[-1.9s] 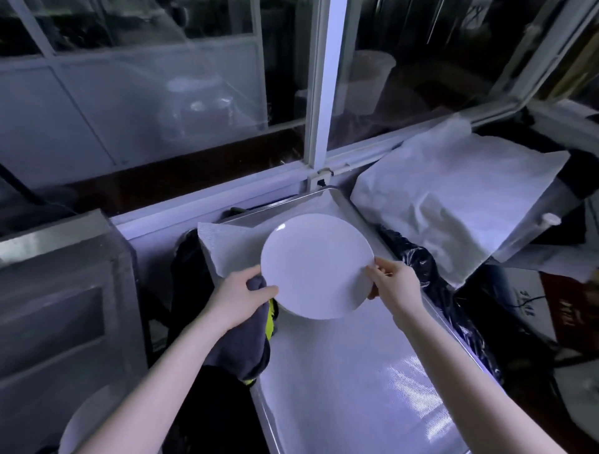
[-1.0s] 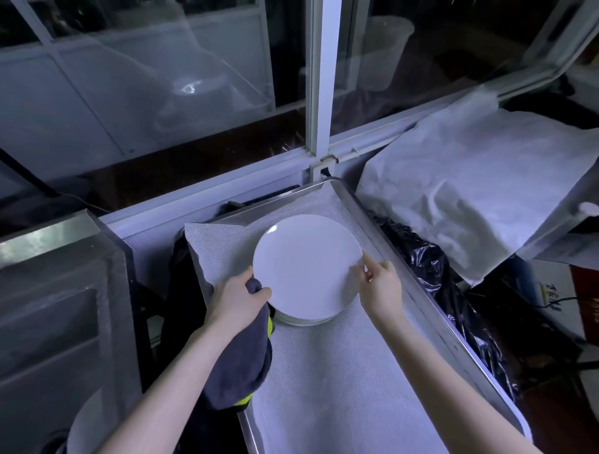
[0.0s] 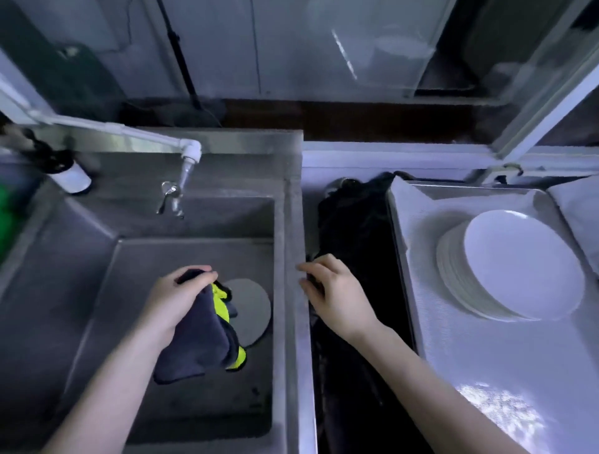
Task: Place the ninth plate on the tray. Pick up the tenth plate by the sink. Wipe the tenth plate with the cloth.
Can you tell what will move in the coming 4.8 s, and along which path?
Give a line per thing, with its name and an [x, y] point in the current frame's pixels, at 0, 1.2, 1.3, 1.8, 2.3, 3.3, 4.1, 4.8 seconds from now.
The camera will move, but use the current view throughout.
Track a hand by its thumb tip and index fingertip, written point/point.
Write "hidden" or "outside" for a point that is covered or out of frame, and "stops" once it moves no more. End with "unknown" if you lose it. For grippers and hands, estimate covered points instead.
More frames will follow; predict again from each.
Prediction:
white round plate: [243, 312] [228, 318] [224, 320] [205, 312] [160, 323] [28, 296] [67, 249] [84, 228]
dark grey and yellow cloth: [200, 332] [172, 346] [168, 351] [133, 365] [46, 344] [6, 269] outside outside
left hand: [216, 275]/[215, 270] [195, 318]/[199, 316] [188, 323]/[192, 324] [159, 322]/[160, 329] [47, 323]/[48, 278] [35, 293]/[60, 247] outside/[29, 217] [14, 266]/[43, 207]
right hand: [303, 281]/[299, 266] [251, 318]/[260, 312] [249, 317]/[256, 309] [225, 292]/[233, 276] [195, 303]/[184, 298] [76, 245]/[58, 259] [104, 193]/[104, 246] [124, 172]/[132, 232]

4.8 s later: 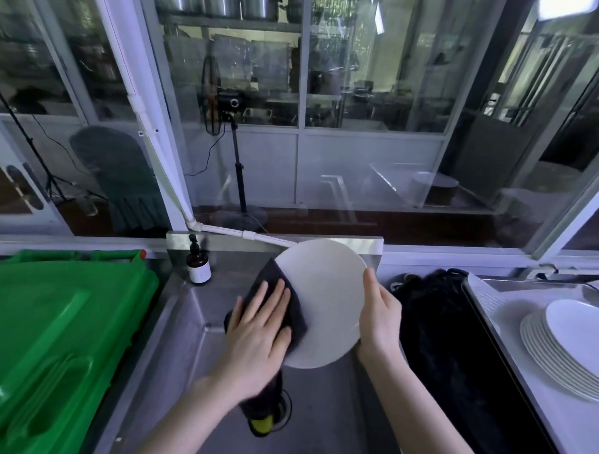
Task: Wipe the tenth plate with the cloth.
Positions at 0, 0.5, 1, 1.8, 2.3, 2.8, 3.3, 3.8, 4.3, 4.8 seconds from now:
white round plate: [314, 303] [299, 342] [320, 359] [327, 328] [324, 320] [322, 310] [327, 329] [327, 308] [332, 313] [324, 294]
dark grey and yellow cloth: [267, 328] [271, 311] [266, 343] [288, 343] [282, 344] [282, 340] [278, 339] [293, 334] [270, 340] [309, 352]
left hand: [287, 327]/[287, 289] [302, 275]/[303, 252] [316, 315]/[297, 291] [279, 284]/[271, 290] [285, 290]/[267, 297] [276, 280]/[265, 289] [283, 278]/[270, 283] [282, 272]/[274, 283] [293, 287]/[277, 286] [272, 296]/[270, 319]
right hand: [367, 266]/[358, 305] [329, 297]/[334, 325] [327, 298]/[347, 319] [355, 275]/[371, 302] [347, 273]/[346, 269] [364, 265]/[365, 292] [359, 272]/[366, 298] [370, 262]/[372, 296] [347, 261]/[351, 258] [377, 283]/[359, 297]

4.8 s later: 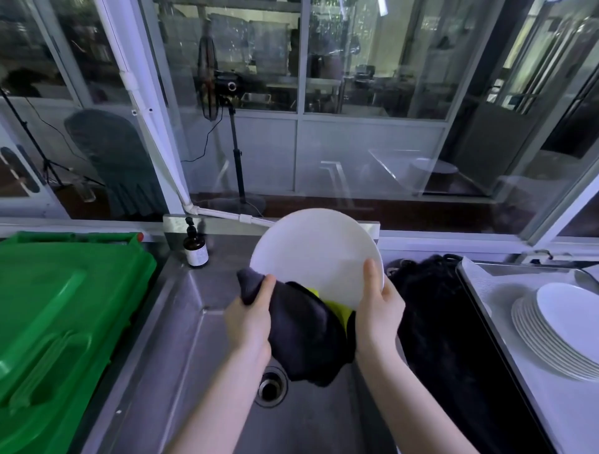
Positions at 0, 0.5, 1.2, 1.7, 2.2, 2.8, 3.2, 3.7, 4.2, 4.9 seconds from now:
white round plate: [316, 271] [332, 321] [324, 315] [302, 287] [321, 327] [285, 282] [296, 293] [304, 296] [297, 303] [307, 305]
dark grey and yellow cloth: [301, 328] [271, 328] [264, 333] [291, 338] [258, 340] [264, 338] [243, 330] [235, 281] [262, 267] [284, 270]
left hand: [266, 273]/[263, 295] [303, 275]/[287, 272] [288, 277]/[270, 277] [259, 288]/[257, 306] [288, 284]/[276, 278] [240, 282]/[237, 297] [246, 269]/[244, 278] [213, 244]/[217, 245] [285, 252]/[286, 230] [314, 268]/[316, 241]
right hand: [369, 260]/[351, 273] [320, 262]/[356, 275] [324, 260]/[355, 273] [350, 265]/[342, 294] [309, 261]/[344, 276] [326, 288]/[341, 252] [318, 321]/[295, 313] [327, 282]/[314, 296] [318, 266]/[323, 307] [333, 259]/[328, 302]

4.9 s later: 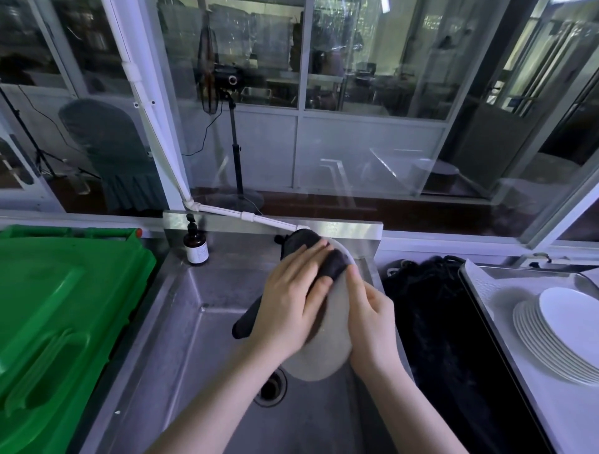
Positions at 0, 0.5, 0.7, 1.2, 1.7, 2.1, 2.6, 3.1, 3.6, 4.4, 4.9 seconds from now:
white round plate: [318, 310] [333, 298] [325, 312] [355, 268] [336, 272] [328, 283] [325, 285] [333, 302] [337, 284] [337, 284] [343, 308]
dark grey and yellow cloth: [295, 273] [289, 277] [288, 272] [302, 295] [319, 293] [326, 303] [321, 291] [278, 328] [300, 311] [307, 335] [315, 349]
left hand: [326, 272]/[328, 244] [288, 281]/[290, 256] [308, 264]/[307, 236] [322, 319]/[319, 284] [350, 318]/[358, 288] [354, 285]/[368, 255] [357, 312]/[359, 277] [282, 261]/[278, 278] [326, 312]/[329, 278] [306, 287]/[305, 263] [316, 286]/[317, 262]
right hand: [346, 264]/[340, 307] [371, 260]/[362, 303] [362, 267]/[353, 304] [408, 243]/[400, 269] [388, 249]/[362, 273] [372, 249]/[348, 267] [367, 256]/[344, 278] [381, 258]/[361, 297] [379, 258]/[368, 289] [376, 251]/[382, 297] [378, 275]/[380, 321]

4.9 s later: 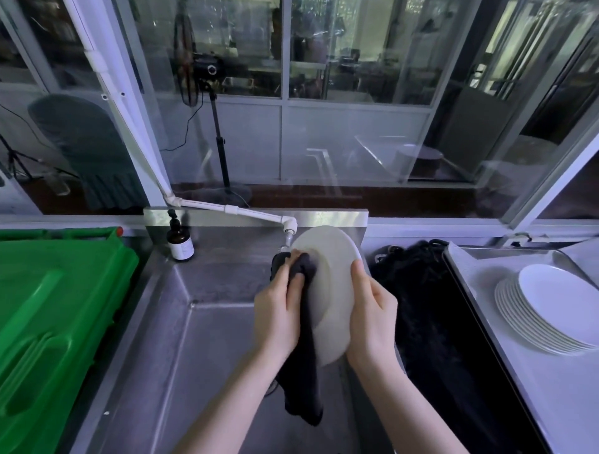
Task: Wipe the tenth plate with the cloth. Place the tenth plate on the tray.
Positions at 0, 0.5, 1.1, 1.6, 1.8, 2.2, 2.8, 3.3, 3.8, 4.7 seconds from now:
white round plate: [324, 295] [372, 316] [462, 335] [441, 331] [418, 328] [441, 334] outside outside [596, 307] [566, 304]
dark grey and yellow cloth: [299, 337] [343, 351] [410, 395] hidden hidden hidden hidden hidden hidden hidden
left hand: [298, 275]/[298, 251] [344, 289]/[347, 271] [407, 352]/[401, 348] [410, 297]/[406, 306] [407, 298]/[408, 315] [402, 315]/[404, 299] [536, 359]/[570, 353] outside [543, 304]/[554, 282] [540, 300]/[517, 269]
right hand: [357, 260]/[361, 305] [399, 288]/[405, 331] [482, 313]/[502, 351] [448, 321]/[442, 341] [421, 345]/[411, 329] [485, 369]/[498, 338] outside outside outside [596, 309]/outside

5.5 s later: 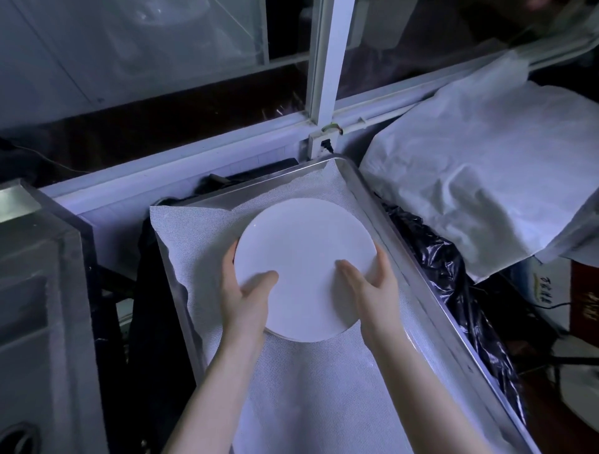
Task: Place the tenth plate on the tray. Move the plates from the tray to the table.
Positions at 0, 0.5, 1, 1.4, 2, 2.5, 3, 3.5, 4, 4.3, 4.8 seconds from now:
white round plate: [306, 269] [306, 270] [318, 274] [353, 307] outside hidden hidden hidden hidden hidden hidden
stack of white plates: [306, 273] [306, 274] [318, 279] [351, 309] outside hidden hidden hidden hidden hidden hidden
left hand: [275, 275]/[246, 239] [274, 274]/[248, 235] [287, 280]/[261, 237] [311, 310]/[298, 276] outside unknown
right hand: [340, 262]/[356, 240] [340, 266]/[359, 244] [354, 272]/[369, 247] [399, 311]/[416, 272] outside unknown

